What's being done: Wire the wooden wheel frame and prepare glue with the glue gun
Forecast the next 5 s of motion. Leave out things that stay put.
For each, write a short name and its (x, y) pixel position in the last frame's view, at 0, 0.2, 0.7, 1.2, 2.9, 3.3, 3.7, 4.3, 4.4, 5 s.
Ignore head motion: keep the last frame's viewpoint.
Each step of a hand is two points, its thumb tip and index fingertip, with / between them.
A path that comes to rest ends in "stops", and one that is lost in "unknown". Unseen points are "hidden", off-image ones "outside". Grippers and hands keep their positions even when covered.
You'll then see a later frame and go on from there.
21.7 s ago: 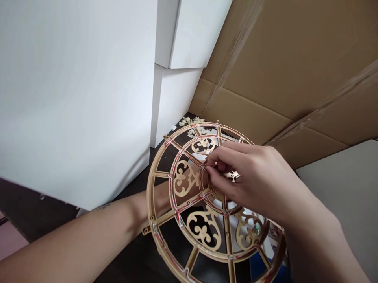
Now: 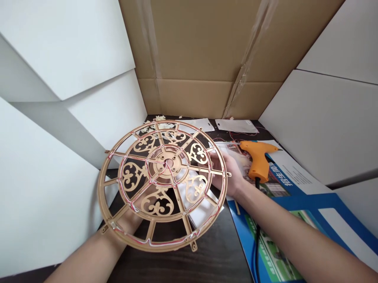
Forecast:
round wooden wheel frame with wires: (165, 166) (166, 166) (165, 165) (165, 165) (183, 136) (184, 137) (186, 125) (179, 146) (180, 147) (177, 150)
right hand: (207, 154)/(208, 157) (206, 153)/(205, 156) (203, 156)/(207, 158) (204, 156)/(208, 155) (219, 138)/(212, 141) (221, 137)/(214, 141) (219, 138)/(217, 139) (216, 150)/(209, 146) (216, 152)/(211, 148) (213, 159)/(203, 144)

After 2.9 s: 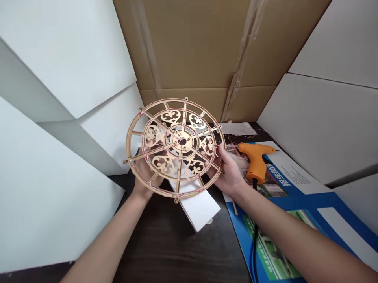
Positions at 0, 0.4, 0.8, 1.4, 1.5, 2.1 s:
round wooden wheel frame with wires: (180, 142) (181, 143) (183, 132) (177, 152) (178, 153) (175, 156)
left hand: (174, 158)/(164, 141) (130, 135)/(130, 137) (153, 150)/(150, 131) (173, 157)/(164, 136) (174, 158)/(167, 138) (177, 162)/(170, 142)
right hand: (215, 143)/(208, 145) (216, 142)/(210, 145) (214, 143)/(213, 143) (210, 154)/(205, 151) (210, 156)/(206, 153) (208, 163)/(200, 149)

